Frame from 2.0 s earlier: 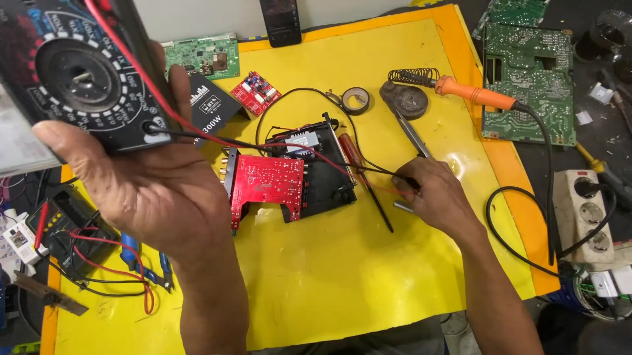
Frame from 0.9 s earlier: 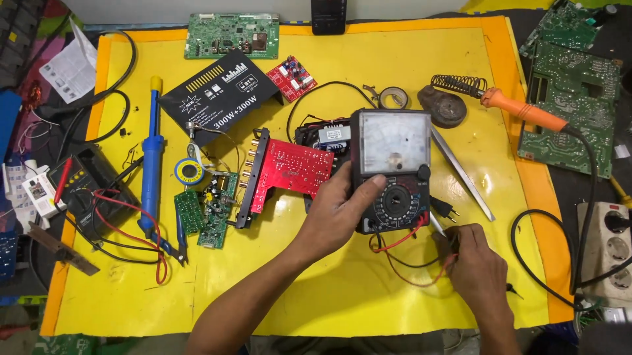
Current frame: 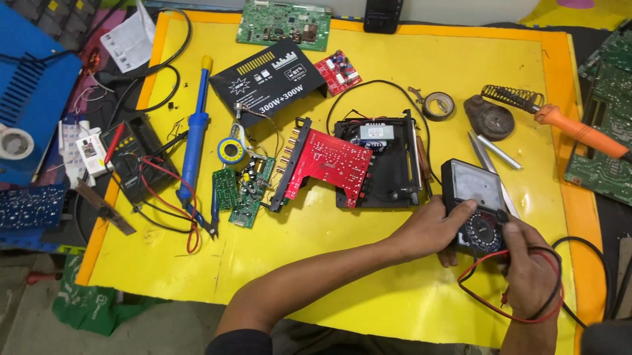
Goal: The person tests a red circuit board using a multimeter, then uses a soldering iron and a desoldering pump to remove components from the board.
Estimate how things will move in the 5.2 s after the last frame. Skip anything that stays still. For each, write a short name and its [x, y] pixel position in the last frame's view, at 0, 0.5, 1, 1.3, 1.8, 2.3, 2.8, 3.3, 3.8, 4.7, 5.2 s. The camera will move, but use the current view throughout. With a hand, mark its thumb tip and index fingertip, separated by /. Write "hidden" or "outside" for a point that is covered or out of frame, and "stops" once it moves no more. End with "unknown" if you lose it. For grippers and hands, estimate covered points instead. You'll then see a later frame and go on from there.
analog multimeter: [477, 209] [461, 200] stops
red test probe: hidden hidden hidden [367, 190] [361, 185] [375, 171] [384, 185] [383, 186] [371, 185] [385, 179] [371, 181]
black test probe: hidden hidden [386, 265] [351, 204] [277, 161] [288, 165] [297, 183] [304, 191] [292, 156] [313, 169] [326, 177]
left hand: [479, 201]/[466, 235] [445, 259]/[458, 223] [384, 256]/[378, 248] [351, 193]/[355, 165] [290, 151]/[292, 129] [301, 160]/[296, 138] [314, 173]/[307, 153] [320, 183]/[314, 168] [310, 155]/[312, 142] [330, 168]/[330, 154] [343, 181]/[344, 164]
right hand: [511, 226]/[501, 224] [534, 261]/[509, 254] [364, 256]/[353, 225] [365, 209]/[369, 174] [353, 183]/[358, 159] [365, 163]/[368, 148] [374, 176]/[375, 163] [371, 175]/[371, 168] [363, 176]/[371, 163] [379, 171]/[389, 158] [359, 173]/[361, 162]

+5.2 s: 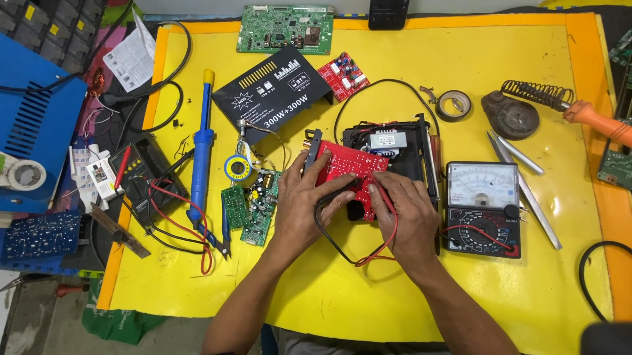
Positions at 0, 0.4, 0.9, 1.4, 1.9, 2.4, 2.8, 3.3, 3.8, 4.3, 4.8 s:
large red circuit board with black connector panel: [346, 172] [347, 170] [347, 170] [346, 170] [346, 170] [347, 170] [347, 170] [350, 173] [361, 186] [367, 209] [356, 195]
red test probe: [383, 195] [380, 195] [381, 195] [381, 195] [381, 196] [384, 197] [382, 196] [395, 197] [420, 219] [430, 237] [412, 218]
black test probe: [336, 192] [335, 193] [334, 194] [334, 194] [334, 194] [332, 193] [332, 193] [313, 172] [304, 228] [298, 272] [304, 216]
left hand: [354, 196]/[354, 177] [354, 196]/[355, 177] [354, 196]/[355, 176] [353, 195]/[355, 177] [353, 196]/[354, 177] [351, 196]/[352, 177] [351, 195]/[353, 177] [327, 169]/[331, 153] [303, 232]/[324, 211] [310, 265]/[325, 253] [277, 180]/[311, 202]
right hand: [370, 187]/[371, 175] [368, 188]/[369, 175] [369, 189]/[370, 174] [369, 189]/[369, 175] [369, 189]/[370, 174] [372, 188]/[372, 174] [370, 190]/[370, 174] [388, 187]/[390, 174] [413, 200]/[415, 195] [412, 221]/[424, 211] [404, 194]/[401, 191]

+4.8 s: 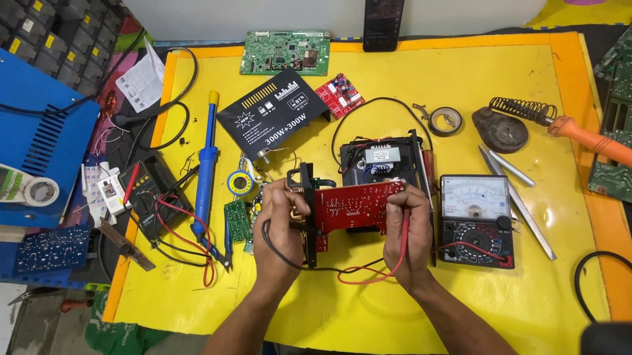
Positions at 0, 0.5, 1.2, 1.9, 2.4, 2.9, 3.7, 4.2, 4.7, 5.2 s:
large red circuit board with black connector panel: [351, 207] [336, 194] stops
red test probe: [405, 229] [386, 213] [393, 219] [380, 209] stops
black test probe: [301, 228] [304, 200] [320, 190] [332, 197] stops
left hand: [275, 194]/[308, 215] [282, 166]/[310, 167] [336, 194]/[339, 182] [347, 201]/[350, 189] stops
right hand: [397, 206]/[394, 203] [377, 198]/[375, 187] [378, 203]/[382, 190] [366, 201]/[368, 190] stops

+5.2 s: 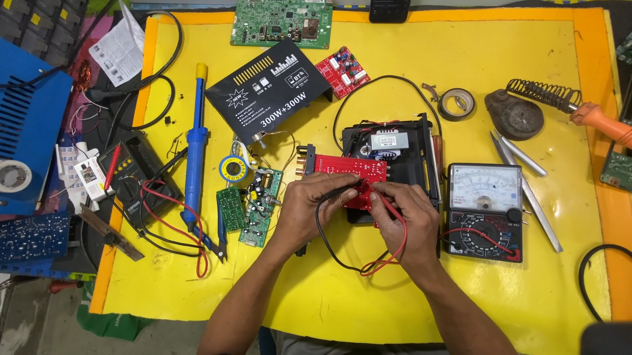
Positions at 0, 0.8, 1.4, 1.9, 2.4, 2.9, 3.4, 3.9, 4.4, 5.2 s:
large red circuit board with black connector panel: [345, 182] [344, 182] [345, 182] [347, 183] [345, 188] [343, 188] [344, 186] [344, 189] [355, 219] [352, 247]
red test probe: [387, 204] [388, 204] [387, 203] [391, 214] [405, 195] [426, 198] [424, 201] [425, 201] [430, 226] [488, 249]
black test probe: [338, 191] hidden hidden [346, 204] [387, 176] [436, 185] [441, 182] [444, 183] [440, 225] [453, 282]
left hand: [356, 192]/[359, 179] [355, 192]/[360, 179] [356, 193]/[360, 180] [365, 209]/[367, 179] [326, 179]/[295, 155] [310, 178]/[285, 146] [308, 178]/[282, 147] [310, 193]/[272, 164] [312, 230]/[316, 249] [324, 272]/[335, 293]
right hand: [374, 194]/[374, 185] [373, 195]/[372, 185] [373, 195]/[374, 183] [379, 199]/[374, 187] [392, 192]/[394, 192] [410, 189]/[401, 180] [408, 190]/[399, 181] [413, 189]/[405, 180] [416, 224]/[410, 202] [460, 249]/[458, 235]

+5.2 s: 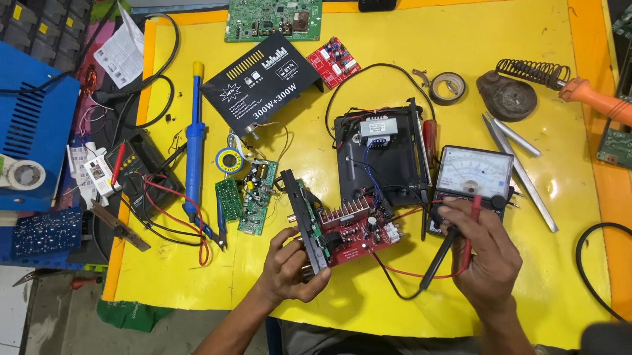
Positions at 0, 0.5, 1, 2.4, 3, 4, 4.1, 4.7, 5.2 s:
large red circuit board with black connector panel: [343, 229] [343, 228] [340, 227] [288, 173] [298, 161] [323, 178] stops
red test probe: [472, 225] [393, 191] [378, 180] [442, 181] [399, 195] [384, 246] [395, 243] [441, 199] [357, 150]
black test probe: [438, 258] [384, 258] [384, 258] [384, 258] [384, 258] [363, 248] [371, 242] [339, 214] [303, 224]
left hand: [318, 254]/[325, 272] [321, 253]/[326, 271] [330, 256]/[328, 266] [270, 188]/[216, 159] [274, 174]/[238, 138] [298, 167]/[273, 133] [299, 168]/[264, 133] [316, 217]/[316, 206] [294, 208]/[289, 198]
right hand: [446, 226]/[443, 212] [400, 213]/[380, 198] [384, 216]/[372, 193] [421, 182]/[422, 171] [382, 205]/[377, 197] [383, 255]/[371, 241] [386, 251]/[378, 236] [416, 215]/[409, 191] [349, 166]/[345, 146]

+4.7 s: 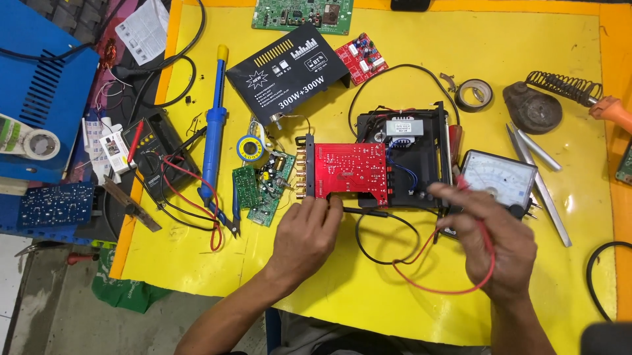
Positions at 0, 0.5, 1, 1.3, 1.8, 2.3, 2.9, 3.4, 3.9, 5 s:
large red circuit board with black connector panel: [344, 174] [345, 175] [348, 172] [353, 179] [351, 179] [346, 181] [343, 185] stops
red test probe: [472, 204] [383, 149] [399, 160] [399, 176] [408, 247] [391, 162] [398, 198] [448, 243] [434, 206] [376, 215]
black test probe: [360, 211] [329, 221] [313, 206] [325, 184] [304, 182] [277, 208] [252, 201] [293, 223] [304, 216] [304, 212]
left hand: [337, 211]/[337, 201] [316, 201]/[312, 190] [302, 182]/[299, 172] [311, 166]/[309, 160] [286, 179]/[282, 175] [293, 203]/[297, 184] [270, 185]/[285, 162] [315, 208]/[312, 187] [335, 207]/[332, 202] [341, 215]/[341, 208]
right hand: [444, 218]/[440, 194] [373, 164]/[371, 143] [380, 178]/[379, 152] [380, 196]/[383, 173] [369, 245]/[364, 245] [389, 186]/[384, 177] [373, 208]/[382, 191] [413, 250]/[391, 235] [423, 210]/[424, 189] [359, 209]/[355, 201]

